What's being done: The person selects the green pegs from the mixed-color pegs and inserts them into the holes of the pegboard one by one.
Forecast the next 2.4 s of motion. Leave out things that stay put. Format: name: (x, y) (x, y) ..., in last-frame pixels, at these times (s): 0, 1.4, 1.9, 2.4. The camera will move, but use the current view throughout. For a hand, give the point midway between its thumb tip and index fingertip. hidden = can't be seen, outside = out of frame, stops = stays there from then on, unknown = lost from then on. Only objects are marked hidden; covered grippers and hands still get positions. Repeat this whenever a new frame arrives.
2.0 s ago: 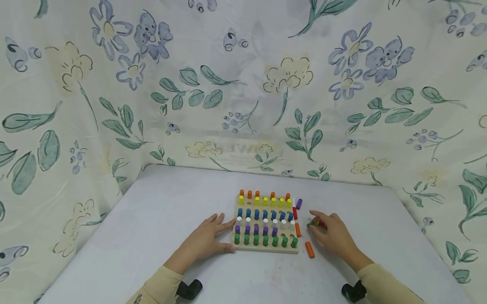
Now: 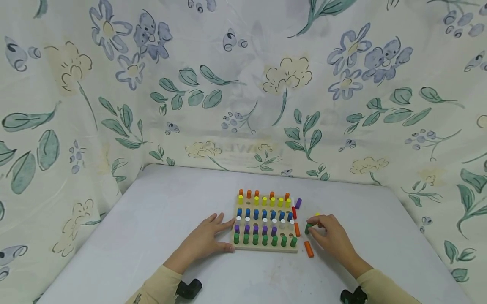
green cylindrical peg: (308, 228) (294, 231) (293, 231) hidden
right hand: (295, 225) (282, 227) (281, 227) unknown

